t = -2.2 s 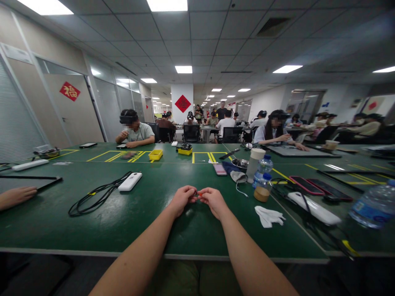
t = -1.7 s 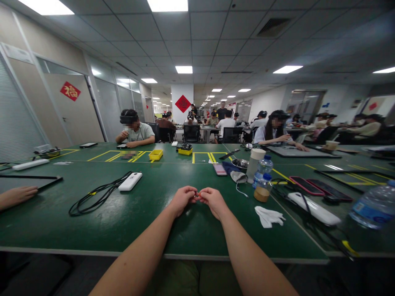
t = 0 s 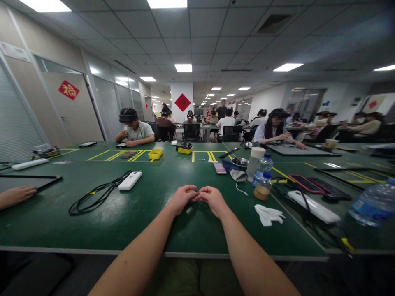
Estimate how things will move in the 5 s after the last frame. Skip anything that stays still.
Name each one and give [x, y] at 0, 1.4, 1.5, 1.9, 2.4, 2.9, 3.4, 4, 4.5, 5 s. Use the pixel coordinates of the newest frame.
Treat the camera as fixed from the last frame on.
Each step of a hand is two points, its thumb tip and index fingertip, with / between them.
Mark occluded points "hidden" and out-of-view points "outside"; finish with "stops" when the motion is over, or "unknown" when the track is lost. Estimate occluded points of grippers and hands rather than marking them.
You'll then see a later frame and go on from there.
left hand: [197, 194]/[198, 189] [197, 191]/[198, 190] [196, 189]/[198, 193] [194, 185]/[196, 194] [196, 189]/[197, 192] [197, 194]/[194, 189] [195, 194]/[193, 188] [186, 182]/[192, 187] [194, 192]/[196, 188] [198, 193]/[198, 190]
right hand: [199, 195]/[200, 193] [199, 192]/[199, 192] [199, 191]/[199, 193] [206, 182]/[201, 190] [200, 191]/[200, 191] [201, 192]/[202, 189] [202, 191]/[203, 188] [216, 180]/[205, 187] [203, 191]/[202, 187] [200, 191]/[201, 189]

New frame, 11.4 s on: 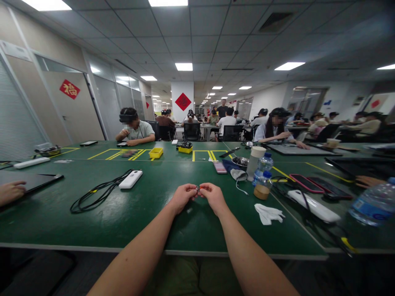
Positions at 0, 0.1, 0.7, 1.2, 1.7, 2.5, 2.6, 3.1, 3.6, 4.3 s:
left hand: [198, 191]/[199, 189] [198, 191]/[199, 190] [197, 193]/[196, 190] [197, 191]/[200, 187] [196, 192]/[199, 188] [197, 190]/[198, 188] [197, 190]/[199, 188] [195, 186]/[197, 186] [195, 188]/[194, 187] [190, 191]/[190, 185]

